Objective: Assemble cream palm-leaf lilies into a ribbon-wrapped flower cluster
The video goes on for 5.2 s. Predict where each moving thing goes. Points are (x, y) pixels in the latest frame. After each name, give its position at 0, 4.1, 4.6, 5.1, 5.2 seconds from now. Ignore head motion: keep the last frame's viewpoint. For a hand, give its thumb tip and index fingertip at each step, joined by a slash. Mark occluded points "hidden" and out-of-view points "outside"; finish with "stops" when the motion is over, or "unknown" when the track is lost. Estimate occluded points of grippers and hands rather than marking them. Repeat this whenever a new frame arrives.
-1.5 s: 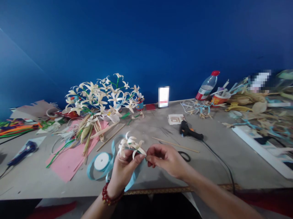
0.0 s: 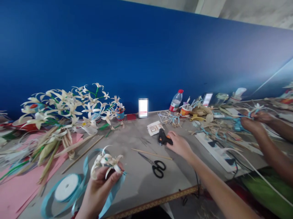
cream palm-leaf lily cluster: (107, 162) (103, 160) (103, 160) (101, 162) (101, 162)
black hot glue gun: (164, 138) hidden (147, 177) (146, 178) (148, 166)
light blue satin ribbon: (114, 190) (106, 195) stops
left hand: (121, 169)/(121, 172) (116, 169)/(117, 168) (116, 169)/(117, 169) (115, 170)/(116, 169) (114, 171)/(115, 171)

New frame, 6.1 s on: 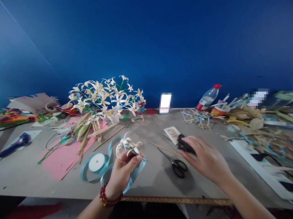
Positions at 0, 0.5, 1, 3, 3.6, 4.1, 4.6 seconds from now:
cream palm-leaf lily cluster: (129, 147) (133, 146) (132, 150) (135, 169) (120, 150) (104, 138) (89, 133)
light blue satin ribbon: (136, 173) (137, 181) (151, 186) (157, 183) (162, 171) (149, 153) (150, 162)
left hand: (141, 155)/(141, 155) (147, 157)/(145, 157) (147, 161)/(146, 165) (149, 174)/(148, 176) (131, 160)/(131, 164) (117, 144)/(117, 146) (104, 140)/(104, 139)
right hand: (181, 151)/(181, 142) (144, 180)/(141, 179) (164, 181)/(156, 180) (153, 169)/(152, 162) (201, 189)/(182, 194) (174, 167)/(165, 162) (191, 186)/(183, 192)

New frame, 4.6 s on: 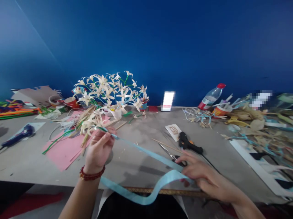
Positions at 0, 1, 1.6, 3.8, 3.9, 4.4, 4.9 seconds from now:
cream palm-leaf lily cluster: (95, 126) (127, 140) (128, 144) (135, 152) (135, 151) (137, 147) (138, 149)
light blue satin ribbon: (153, 156) (145, 154) (144, 162) (157, 165) (157, 165) (157, 165) (163, 170)
left hand: (110, 133)/(109, 132) (139, 145)/(137, 146) (144, 147)/(142, 146) (148, 153)/(150, 156) (148, 153)/(151, 156) (151, 154)/(151, 156) (153, 155)/(153, 160)
right hand: (191, 179)/(184, 185) (145, 151)/(146, 150) (146, 154)/(149, 158) (163, 153)/(163, 156) (162, 152)/(163, 156) (155, 154)/(158, 154) (155, 162)/(154, 159)

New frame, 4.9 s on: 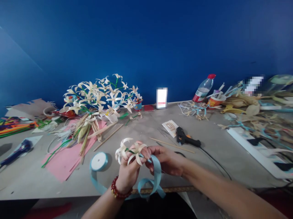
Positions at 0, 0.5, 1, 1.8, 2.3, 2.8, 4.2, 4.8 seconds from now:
cream palm-leaf lily cluster: (131, 151) (132, 149) (129, 147) (118, 140) (93, 126) (56, 121) (128, 127) (132, 129)
light blue satin ribbon: (157, 169) (158, 170) (154, 170) (151, 183) (148, 170) (144, 158) (128, 156) (130, 158)
left hand: (145, 155)/(147, 160) (144, 155)/(146, 159) (140, 151)/(141, 152) (128, 147)/(126, 145) (108, 137)/(110, 140) (83, 130)/(84, 129) (138, 135)/(140, 137) (141, 138)/(143, 140)
right hand: (149, 162)/(149, 159) (147, 160)/(149, 160) (151, 161)/(155, 160) (154, 161)/(148, 161) (165, 188)/(157, 185) (168, 165)/(164, 149) (141, 138)/(143, 142) (143, 142)/(147, 144)

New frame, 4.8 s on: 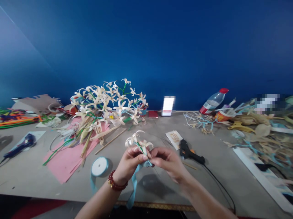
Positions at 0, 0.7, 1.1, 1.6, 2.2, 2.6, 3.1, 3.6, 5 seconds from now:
cream palm-leaf lily cluster: (139, 143) (134, 142) (132, 139) (132, 139) (132, 136) (124, 140) (118, 142) (114, 144) (127, 144)
light blue satin ribbon: (135, 176) (136, 185) (134, 184) (133, 179) (145, 173) (146, 183) (141, 174) (128, 177) (147, 182)
left hand: (148, 156)/(149, 157) (144, 152)/(144, 153) (140, 151)/(141, 152) (138, 152)/(139, 155) (137, 152)/(137, 155) (133, 153)/(133, 154) (130, 153)/(130, 156) (128, 155)/(128, 156) (137, 159)/(139, 164)
right hand: (149, 160)/(153, 162) (150, 155)/(145, 154) (146, 159)/(140, 154) (146, 159)/(142, 149) (150, 151)/(147, 152) (146, 162)/(143, 160) (145, 173)/(139, 175) (136, 201)/(134, 195) (140, 163)/(144, 165)

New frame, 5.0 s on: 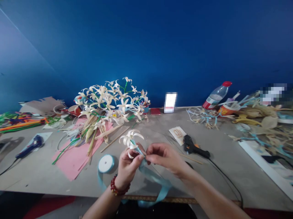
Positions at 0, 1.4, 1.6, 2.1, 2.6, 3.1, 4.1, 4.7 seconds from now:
cream palm-leaf lily cluster: (132, 141) (134, 141) (136, 140) (136, 141) (135, 142) (136, 145) (132, 151) (127, 155)
light blue satin ribbon: (153, 175) (150, 162) (150, 163) (151, 163) (150, 164) (154, 170) (153, 171) (150, 175)
left hand: (142, 154)/(144, 159) (147, 151)/(144, 152) (147, 153)/(146, 155) (148, 153)/(147, 155) (148, 153)/(148, 154) (148, 157)/(147, 160) (147, 163)/(147, 163) (143, 163)/(146, 166)
right hand: (146, 157)/(150, 159) (153, 159)/(150, 162) (155, 160)/(151, 163) (158, 164)/(152, 164) (156, 163)/(150, 162) (161, 167)/(153, 166) (157, 165)/(153, 167) (156, 171)/(150, 171)

